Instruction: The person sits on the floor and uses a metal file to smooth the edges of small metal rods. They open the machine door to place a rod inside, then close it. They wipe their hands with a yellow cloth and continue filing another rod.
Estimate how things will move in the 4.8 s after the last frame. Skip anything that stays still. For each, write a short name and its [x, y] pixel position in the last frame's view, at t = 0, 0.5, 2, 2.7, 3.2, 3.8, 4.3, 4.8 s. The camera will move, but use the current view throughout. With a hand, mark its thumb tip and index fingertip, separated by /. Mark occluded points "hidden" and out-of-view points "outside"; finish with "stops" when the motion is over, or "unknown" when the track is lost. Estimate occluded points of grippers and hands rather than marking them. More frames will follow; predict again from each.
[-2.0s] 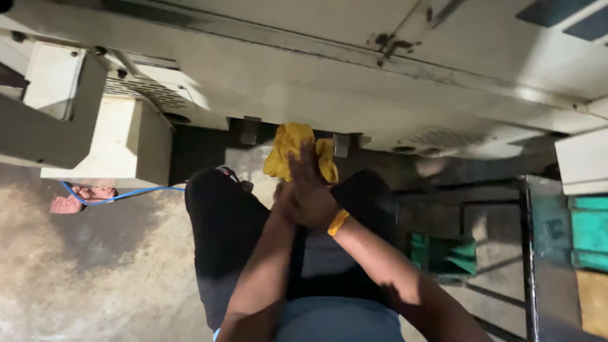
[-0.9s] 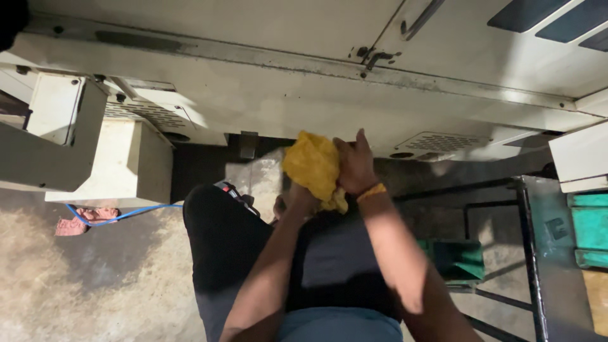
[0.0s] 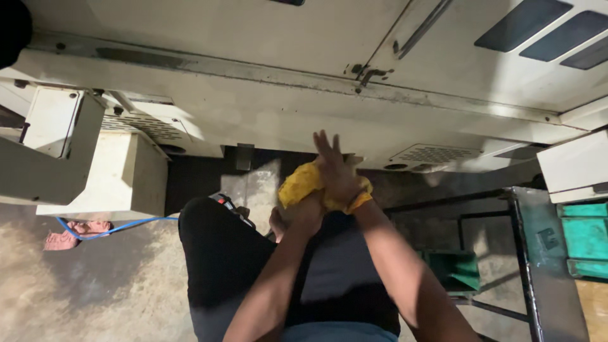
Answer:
yellow cloth: [309, 185] [291, 178] [288, 172] [310, 156] [304, 173] [418, 209] [573, 292] [579, 310]
left hand: [328, 204]/[326, 189] [307, 182]/[294, 168] [306, 189]/[296, 176] [304, 182]/[306, 180] [307, 192]/[298, 190] [287, 192]/[293, 193] [287, 202]/[286, 207] [312, 173]/[326, 181]
right hand: [319, 170]/[314, 146] [307, 200]/[310, 181] [284, 178]/[289, 158] [303, 167]/[296, 184] [315, 174]/[311, 168] [427, 209]/[432, 218] [535, 298]/[573, 302] outside

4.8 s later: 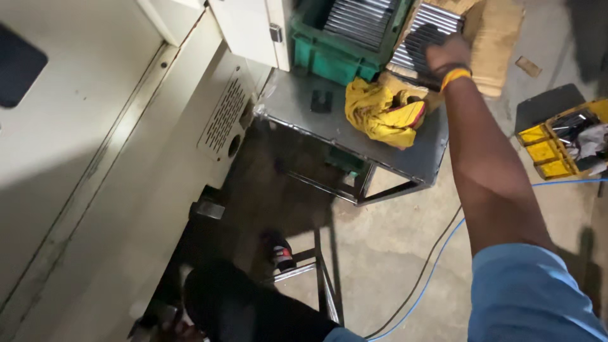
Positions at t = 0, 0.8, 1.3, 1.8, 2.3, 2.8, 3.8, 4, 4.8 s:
shiny metal rod: hidden hidden hidden hidden hidden hidden [221, 276] [189, 307] outside
shiny metal rod: hidden hidden hidden hidden hidden hidden [225, 269] [194, 303] outside
left hand: [156, 309]/[173, 292] [202, 290]/[217, 273] [206, 280]/[223, 265] [204, 279]/[220, 263] [206, 274]/[222, 259] [206, 265]/[221, 256] [209, 289]/[225, 273] [179, 298]/[188, 290] outside
right hand: [428, 45]/[443, 41] [434, 31]/[474, 24] [432, 29]/[457, 19] [424, 66]/[429, 60] [422, 67]/[428, 41] [412, 66]/[424, 44] [227, 287]/[233, 281] [197, 321]/[208, 307] outside

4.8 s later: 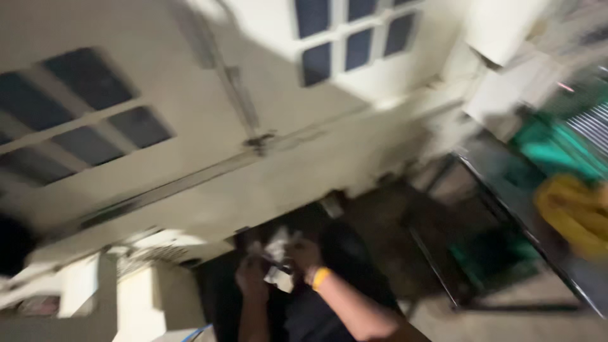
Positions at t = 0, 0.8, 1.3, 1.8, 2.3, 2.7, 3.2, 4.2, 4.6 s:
shiny metal rod: [266, 258] [272, 246] [274, 248] [275, 252] [281, 255] [281, 255] [278, 258] stops
shiny metal rod: [289, 254] [294, 246] [298, 243] [298, 242] [301, 244] [300, 243] [301, 244] [298, 250] [307, 241]
left hand: [258, 249]/[261, 248] [263, 240]/[267, 243] [264, 237]/[266, 240] [263, 240]/[266, 242] [270, 242]/[274, 245] [267, 239]/[273, 242] [265, 242]/[269, 245] [273, 244]/[276, 245] [265, 243]/[271, 242]
right hand: [282, 246]/[282, 246] [291, 236]/[292, 237] [291, 232]/[297, 235] [296, 232]/[299, 236] [299, 234]/[305, 237] [298, 232]/[302, 234] [300, 235]/[302, 239] [297, 242]/[300, 243] [306, 234]/[308, 236]

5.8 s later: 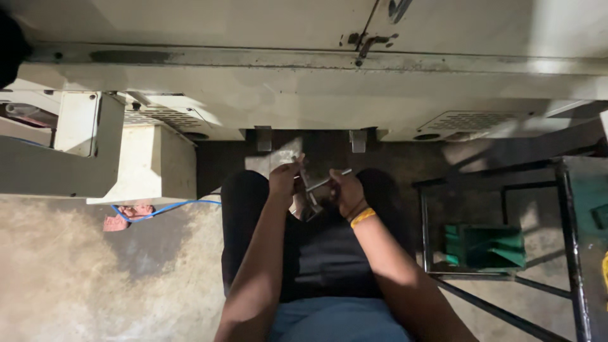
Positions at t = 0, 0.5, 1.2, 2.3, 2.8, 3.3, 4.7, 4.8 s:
shiny metal rod: [304, 184] [305, 184] [301, 183] [306, 184] [306, 184] [304, 183] [296, 194] [296, 194]
shiny metal rod: [328, 181] [325, 183] [320, 185] [326, 183] [327, 182] [326, 181] [344, 129] [353, 115]
left hand: [302, 158]/[301, 168] [301, 161]/[301, 169] [304, 161]/[300, 170] [304, 161]/[304, 169] [302, 164]/[301, 168] [301, 164]/[302, 169] [293, 180]/[296, 175] [290, 176]/[294, 174]
right hand: [332, 170]/[334, 173] [329, 172]/[330, 174] [324, 176]/[323, 178] [331, 170]/[330, 175] [329, 171]/[329, 173] [329, 172]/[330, 177] [358, 123]/[349, 124] [369, 112]/[357, 111]

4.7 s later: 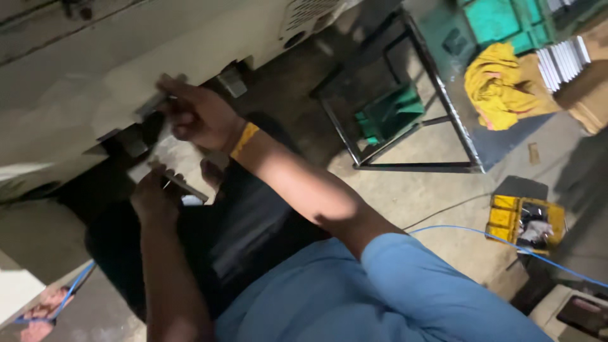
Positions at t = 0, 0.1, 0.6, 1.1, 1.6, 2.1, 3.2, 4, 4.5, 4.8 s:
shiny metal rod: [182, 185] [182, 185] [180, 183] [178, 185] [165, 190] [165, 187] [170, 185] [178, 180] [175, 172] [178, 177]
shiny metal rod: [160, 98] [152, 78] [193, 159] [195, 167] [190, 172] [193, 171] [197, 165] [201, 157] stops
left hand: [167, 174]/[169, 167] [161, 173]/[164, 167] [150, 165]/[152, 161] [156, 168]/[156, 169] [156, 200]/[135, 170] [153, 199]/[135, 175] [135, 175]/[146, 163] [153, 162]/[161, 166] [148, 160]/[152, 160] [149, 165]/[153, 163]
right hand: [170, 82]/[161, 88] [167, 62]/[153, 68] [185, 137]/[186, 141] [179, 151]/[183, 152] [173, 153]/[182, 161] [175, 154]/[182, 160] [189, 160]/[181, 152] [195, 148]/[194, 146] [184, 144]/[188, 142] [187, 146]/[190, 146]

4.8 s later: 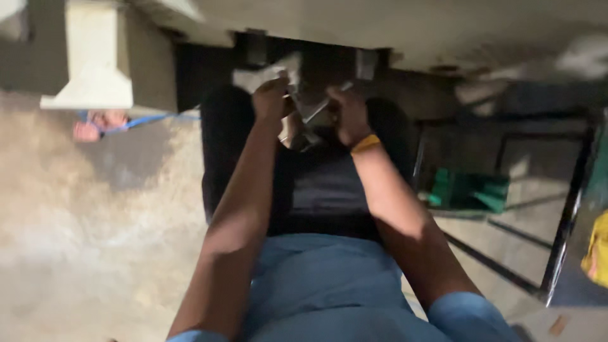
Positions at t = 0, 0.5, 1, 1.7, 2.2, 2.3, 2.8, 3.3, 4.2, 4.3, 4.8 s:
right hand: [330, 88]/[330, 90] [336, 84]/[333, 85] [335, 85]/[337, 88] [339, 89]/[338, 94] [341, 87]/[341, 87] [344, 87]/[342, 88] [342, 88]/[344, 89] [338, 87]/[340, 87] [332, 88]/[334, 87] [331, 90]/[333, 89] [322, 90]/[326, 89]

